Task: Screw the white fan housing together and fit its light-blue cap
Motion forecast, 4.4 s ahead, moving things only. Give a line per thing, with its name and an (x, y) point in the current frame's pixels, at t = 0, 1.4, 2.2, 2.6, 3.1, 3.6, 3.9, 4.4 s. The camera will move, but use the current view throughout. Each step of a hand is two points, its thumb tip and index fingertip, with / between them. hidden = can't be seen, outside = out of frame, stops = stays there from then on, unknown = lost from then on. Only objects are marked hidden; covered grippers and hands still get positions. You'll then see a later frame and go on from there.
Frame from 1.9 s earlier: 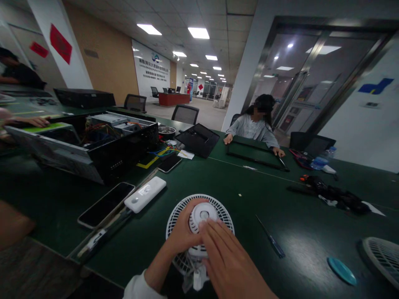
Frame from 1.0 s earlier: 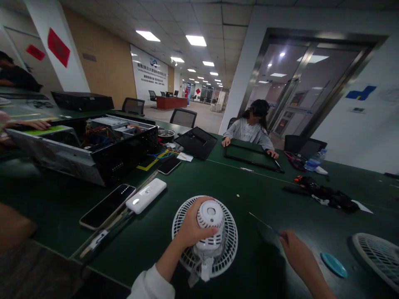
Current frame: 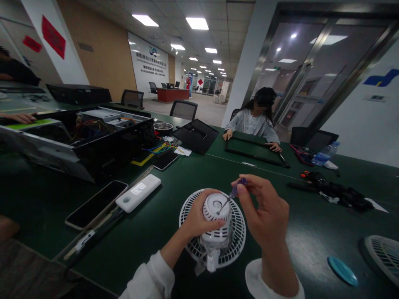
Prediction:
purple-handled screwdriver: hidden hidden hidden hidden (241, 201) (243, 207) (245, 204) (249, 200)
right hand: (238, 188)/(237, 179) (237, 189)/(229, 179) (231, 193)/(225, 178) (232, 192)/(226, 181) (231, 191)/(223, 175) (233, 189)/(227, 175) (231, 191)/(224, 176) (234, 189)/(227, 168)

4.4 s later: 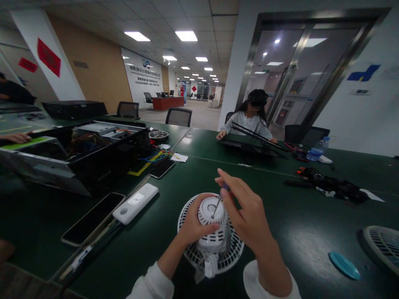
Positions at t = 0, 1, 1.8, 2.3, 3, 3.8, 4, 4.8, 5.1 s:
right hand: (224, 192)/(215, 172) (221, 194)/(213, 175) (222, 194)/(213, 176) (221, 195)/(212, 179) (220, 195)/(212, 182) (221, 195)/(212, 177) (219, 197)/(210, 182) (222, 196)/(211, 182) (224, 198)/(211, 178)

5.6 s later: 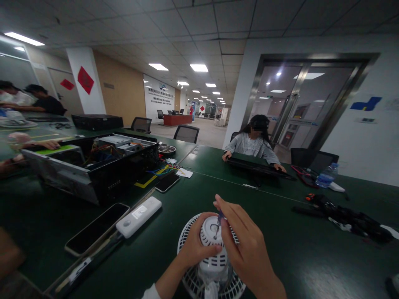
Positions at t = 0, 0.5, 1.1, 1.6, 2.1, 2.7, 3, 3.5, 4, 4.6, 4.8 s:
right hand: (223, 221)/(213, 198) (225, 216)/(218, 202) (226, 215)/(219, 199) (228, 218)/(219, 194) (223, 215)/(217, 196) (226, 216)/(217, 195) (221, 217)/(217, 207) (227, 212)/(220, 196) (226, 217)/(216, 199) (223, 213)/(219, 199) (226, 215)/(218, 196)

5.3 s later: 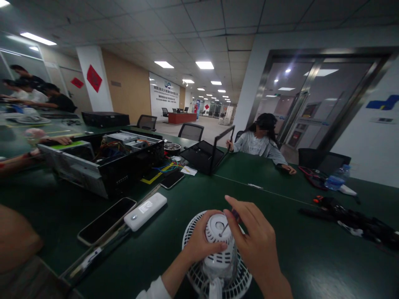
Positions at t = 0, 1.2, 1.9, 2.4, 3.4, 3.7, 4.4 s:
purple-handled screwdriver: (229, 222) (227, 222) (230, 222) (230, 223) (243, 221) (258, 195) (244, 217)
right hand: (231, 211)/(225, 195) (229, 217)/(222, 202) (235, 216)/(225, 196) (230, 212)/(226, 199) (249, 206)/(251, 207) (259, 199)/(260, 200) (300, 244)/(299, 238)

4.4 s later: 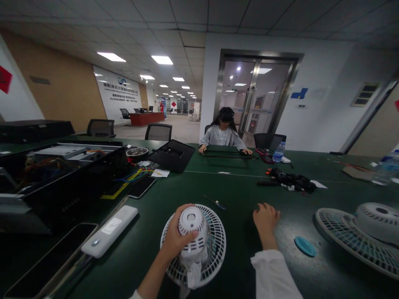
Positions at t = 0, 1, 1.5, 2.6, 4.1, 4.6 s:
light-blue round cap: (305, 246) (265, 226) (152, 217) (161, 218) (166, 218) (169, 217)
left hand: (197, 230)/(192, 207) (198, 233)/(191, 207) (198, 232)/(187, 201) (194, 230)/(190, 206) (193, 229)/(192, 207) (185, 220)/(191, 206)
right hand: (258, 209)/(257, 205) (274, 222)/(274, 229) (189, 213)/(182, 215) (193, 215)/(185, 218) (192, 216)/(187, 218) (190, 210)/(189, 212)

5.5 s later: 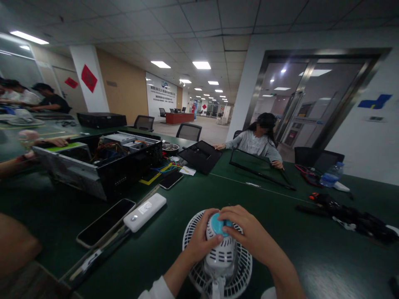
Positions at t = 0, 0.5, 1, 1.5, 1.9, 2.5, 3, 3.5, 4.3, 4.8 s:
right hand: (223, 225)/(216, 221) (222, 215)/(220, 216) (226, 229)/(215, 226) (221, 217)/(219, 208) (226, 219)/(217, 215) (222, 216)/(217, 207) (226, 224)/(218, 221) (229, 223)/(218, 217) (222, 214)/(219, 214) (223, 227)/(214, 224)

